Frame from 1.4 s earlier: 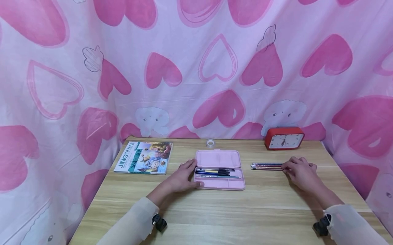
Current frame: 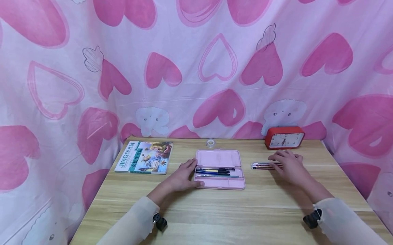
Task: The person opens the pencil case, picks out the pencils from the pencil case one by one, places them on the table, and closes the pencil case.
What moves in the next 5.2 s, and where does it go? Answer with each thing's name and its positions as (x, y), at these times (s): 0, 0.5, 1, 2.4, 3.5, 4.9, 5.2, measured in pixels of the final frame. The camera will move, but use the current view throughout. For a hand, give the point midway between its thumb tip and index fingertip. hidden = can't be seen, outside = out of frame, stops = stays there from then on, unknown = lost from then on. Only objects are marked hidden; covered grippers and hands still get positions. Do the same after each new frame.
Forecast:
green striped pencil: (218, 176) (218, 176) (218, 176) (218, 176) (218, 175) (221, 170) (229, 168)
right hand: (271, 164) (253, 162) (238, 168) (235, 179) (234, 180) (238, 173) (246, 171)

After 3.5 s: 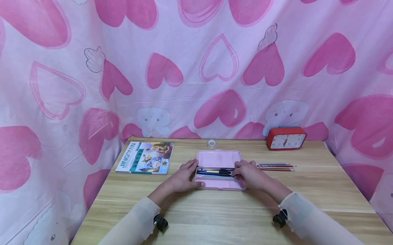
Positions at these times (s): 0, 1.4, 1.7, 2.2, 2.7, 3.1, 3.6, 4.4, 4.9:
green striped pencil: (219, 176) (222, 171) (230, 169) (248, 168) (266, 169) (272, 170) (274, 171) stops
right hand: (235, 181) (239, 174) (247, 171) (264, 171) (282, 172) (289, 173) (291, 174) (290, 174) (270, 167)

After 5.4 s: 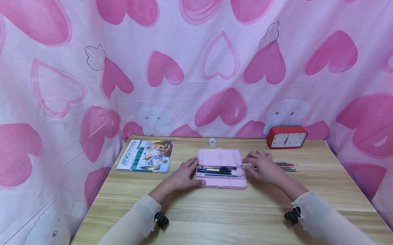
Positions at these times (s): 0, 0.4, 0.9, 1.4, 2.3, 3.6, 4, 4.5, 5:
green striped pencil: (220, 175) (220, 175) (220, 175) (220, 175) (219, 175) (220, 174) (226, 170) (247, 168) (271, 170)
right hand: (244, 169) (236, 178) (235, 180) (235, 180) (230, 180) (233, 176) (241, 171) (263, 170) (280, 171)

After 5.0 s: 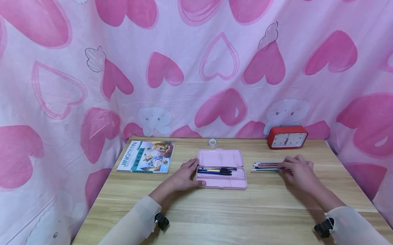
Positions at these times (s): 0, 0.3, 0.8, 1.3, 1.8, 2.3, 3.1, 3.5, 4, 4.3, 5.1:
right hand: (281, 172) (285, 174) (285, 175) (284, 175) (271, 167) (247, 168) (234, 182) (232, 181) stops

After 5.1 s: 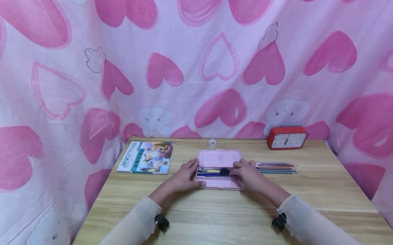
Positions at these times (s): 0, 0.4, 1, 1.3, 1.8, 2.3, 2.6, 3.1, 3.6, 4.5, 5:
blue striped pencil: (218, 176) (220, 175) (232, 170) (245, 169) (272, 171) (276, 172) (276, 172) (277, 172) (283, 172) stops
right hand: (232, 180) (234, 178) (246, 171) (258, 172) (281, 175) (288, 177) (288, 177) (289, 177) (265, 170) (232, 182) (233, 182)

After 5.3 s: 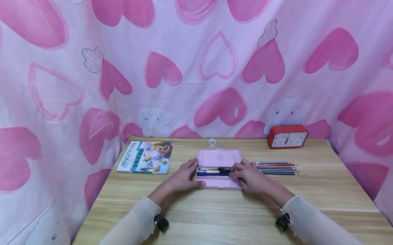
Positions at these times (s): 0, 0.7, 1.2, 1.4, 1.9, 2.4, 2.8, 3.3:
right hand: (234, 182) (237, 181) (241, 158) (242, 154) (244, 151) (245, 153) (244, 163) (242, 184)

